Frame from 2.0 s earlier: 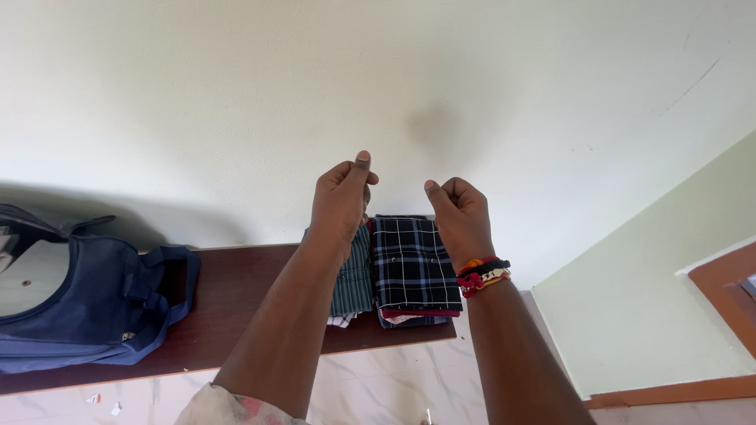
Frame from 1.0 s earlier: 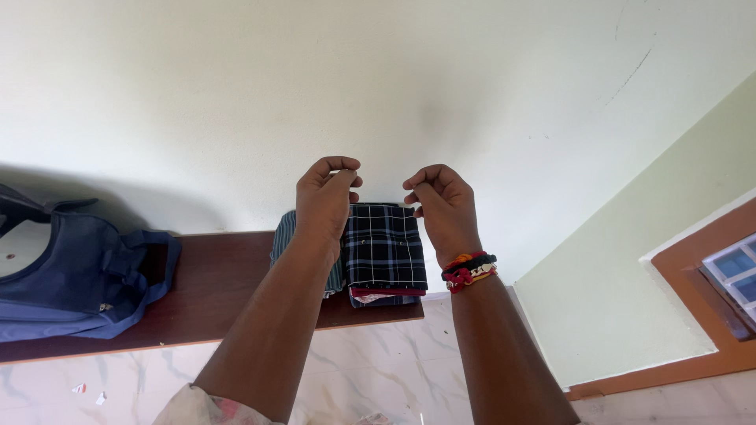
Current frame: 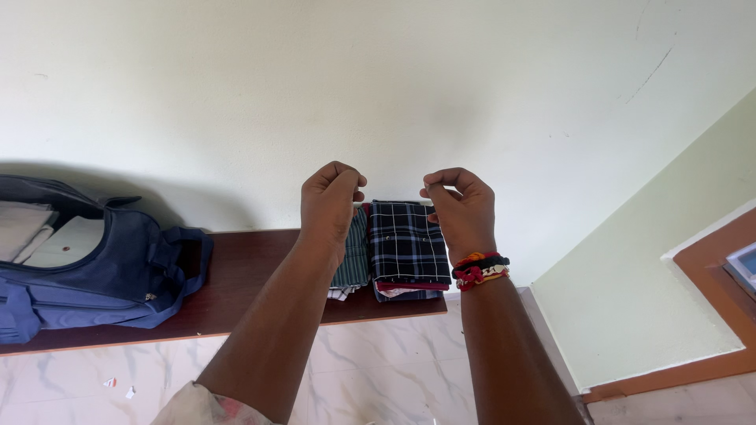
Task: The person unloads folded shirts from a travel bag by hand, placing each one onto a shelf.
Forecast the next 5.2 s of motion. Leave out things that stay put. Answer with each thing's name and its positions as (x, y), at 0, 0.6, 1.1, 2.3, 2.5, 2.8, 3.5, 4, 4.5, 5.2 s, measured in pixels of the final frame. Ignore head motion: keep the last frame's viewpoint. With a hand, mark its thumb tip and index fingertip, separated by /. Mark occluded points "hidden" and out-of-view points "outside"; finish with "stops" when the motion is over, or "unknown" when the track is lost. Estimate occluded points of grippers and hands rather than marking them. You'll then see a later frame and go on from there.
left hand: (356, 181)/(362, 187) (284, 182)/(291, 184) (250, 197)/(253, 196) (246, 235)/(258, 237) (241, 235)/(252, 235) (221, 226)/(230, 227) (162, 211)/(167, 212) (135, 207)/(139, 207) (114, 213)/(119, 213) (84, 252)/(95, 251)
right hand: (429, 184)/(429, 182) (379, 187)/(383, 184) (357, 219)/(351, 216) (320, 254)/(309, 256) (312, 254)/(305, 252) (294, 245)/(292, 245) (253, 233)/(244, 233) (202, 240)/(196, 235) (205, 256)/(186, 259) (175, 283)/(159, 290)

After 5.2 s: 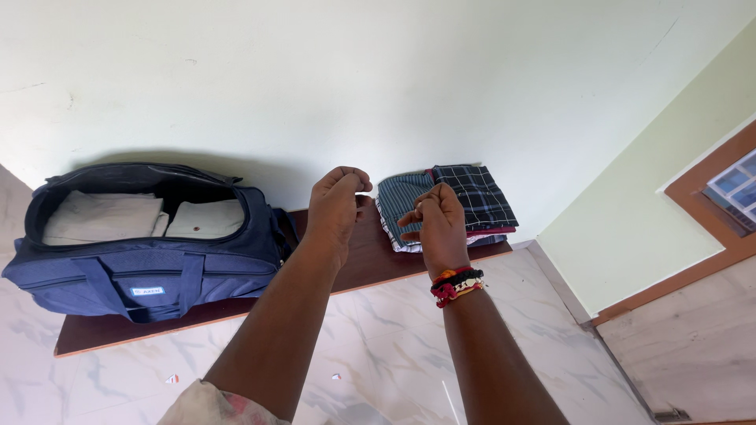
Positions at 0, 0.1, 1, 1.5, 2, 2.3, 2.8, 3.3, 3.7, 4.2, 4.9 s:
left hand: (357, 185)/(369, 183) (351, 185)/(364, 185) (265, 181)/(276, 180) (229, 178)/(237, 178) (220, 178)/(228, 178) (229, 180)/(230, 182) (250, 190)/(253, 192) (247, 186)/(250, 187) (217, 171)/(216, 171) (185, 154)/(184, 152) (142, 141)/(143, 140)
right hand: (424, 203)/(423, 207) (417, 209)/(418, 201) (320, 202)/(318, 199) (289, 210)/(278, 203) (292, 217)/(271, 209) (289, 212)/(271, 209) (299, 215)/(285, 211) (292, 205)/(291, 204) (263, 180)/(275, 176) (229, 161)/(242, 155) (170, 151)/(189, 144)

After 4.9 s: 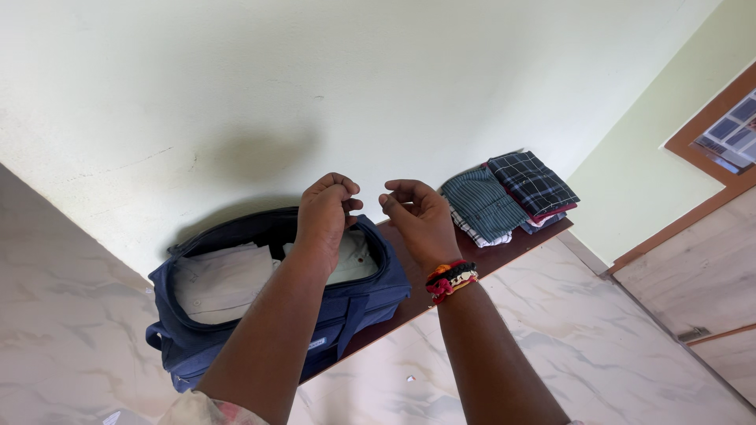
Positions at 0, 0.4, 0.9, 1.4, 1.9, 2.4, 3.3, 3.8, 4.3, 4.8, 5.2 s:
folded pale green shirt with brown buttons: (346, 256) (346, 256) (346, 256) (346, 256) (346, 256) (346, 256) (346, 256) (346, 256) (326, 268) stops
left hand: (346, 193)/(354, 192) (323, 194)/(329, 196) (308, 195)/(316, 194) (317, 209)/(327, 210) (309, 209)/(313, 201) (304, 209)/(313, 209) (288, 222)/(314, 230) (298, 238)/(310, 250) (300, 250)/(300, 262) (299, 257)/(290, 267) (299, 268)/(287, 268)
right hand: (382, 198)/(385, 187) (356, 200)/(361, 188) (344, 195)/(347, 183) (336, 203)/(335, 191) (320, 211)/(319, 196) (312, 217)/(317, 203) (322, 243)/(326, 227) (325, 271)/(336, 246) (328, 287)/(329, 260) (320, 309)/(325, 268) (307, 312)/(327, 267)

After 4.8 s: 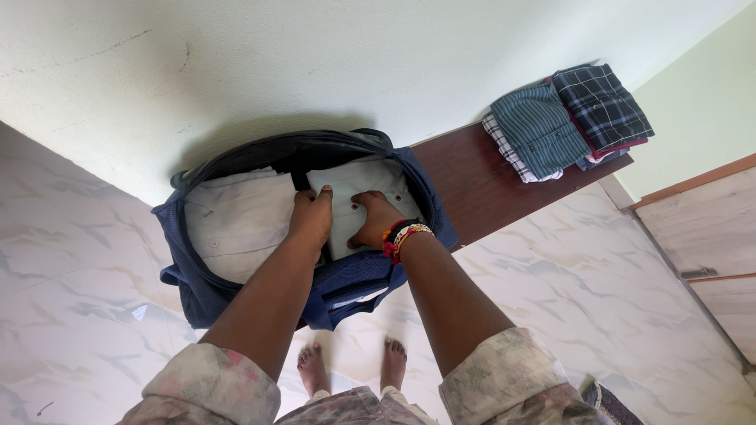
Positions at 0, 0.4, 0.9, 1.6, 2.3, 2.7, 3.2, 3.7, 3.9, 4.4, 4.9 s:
folded pale green shirt with brown buttons: (361, 203) (358, 204) (361, 202) (361, 197) (352, 192) (336, 187) (334, 194) (333, 184) (335, 175) (349, 160) (362, 157)
left hand: (327, 188)/(313, 196) (326, 200)/(309, 197) (320, 203)/(318, 191) (342, 203)/(329, 198) (342, 182)/(355, 191) (333, 165)/(353, 176) (309, 166)/(335, 160) (297, 154)/(332, 139) (296, 148)/(329, 133) (293, 132)/(338, 107) (297, 118)/(343, 99)
right hand: (350, 249)/(354, 201) (338, 254)/(356, 200) (323, 242)/(358, 199) (350, 205)/(355, 202) (356, 189)/(350, 191) (342, 184)/(333, 185) (345, 181)/(346, 159) (335, 159)/(374, 146) (340, 153)/(361, 153) (388, 118)/(380, 145) (395, 126)/(384, 137)

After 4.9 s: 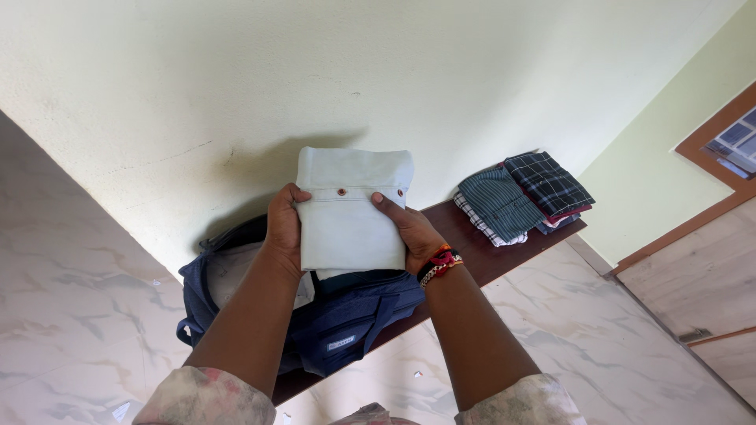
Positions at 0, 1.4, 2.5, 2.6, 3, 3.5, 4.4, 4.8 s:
folded pale green shirt with brown buttons: (353, 211) (413, 210) (509, 217) (515, 217) (524, 213) (520, 200) (561, 196) (591, 195)
left hand: (308, 192)/(340, 181) (382, 187)/(396, 192) (491, 195)/(476, 189) (496, 196)/(478, 189) (508, 191)/(485, 181) (502, 175)/(492, 174) (545, 172)/(535, 177) (576, 176)/(562, 175)
right hand: (376, 195)/(371, 208) (444, 196)/(431, 196) (544, 207)/(517, 210) (550, 209)/(524, 210) (561, 205)/(536, 204) (560, 201)/(536, 195) (596, 196)/(571, 193) (625, 194)/(596, 189)

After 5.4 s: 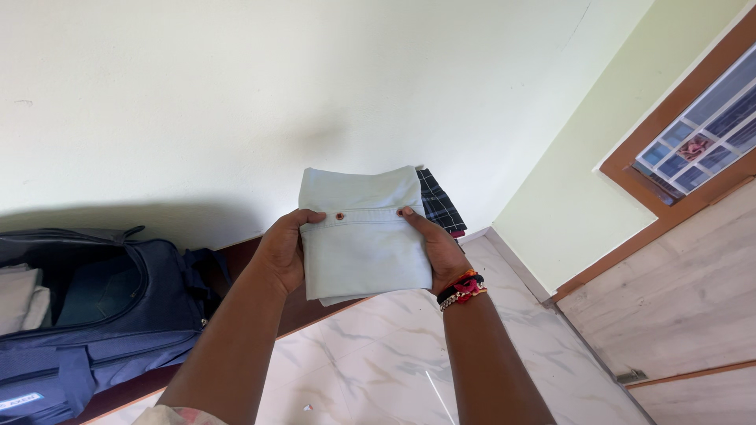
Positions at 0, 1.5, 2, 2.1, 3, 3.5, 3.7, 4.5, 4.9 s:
folded pale green shirt with brown buttons: (365, 234) (343, 203) (350, 192) (355, 188) (385, 179) (385, 181) (383, 179) (376, 189) (374, 196)
left hand: (320, 213)/(333, 214) (295, 175)/(313, 181) (297, 160)/(319, 168) (301, 159)/(320, 167) (346, 164)/(343, 177) (349, 166)/(346, 177) (348, 158)/(345, 173) (366, 173)/(340, 175) (366, 179)/(343, 182)
right hand: (404, 209)/(388, 212) (376, 176)/(366, 193) (380, 172)/(375, 188) (383, 167)/(373, 185) (410, 155)/(393, 170) (406, 155)/(389, 170) (402, 153)/(386, 170) (391, 175)/(382, 185) (385, 177)/(386, 196)

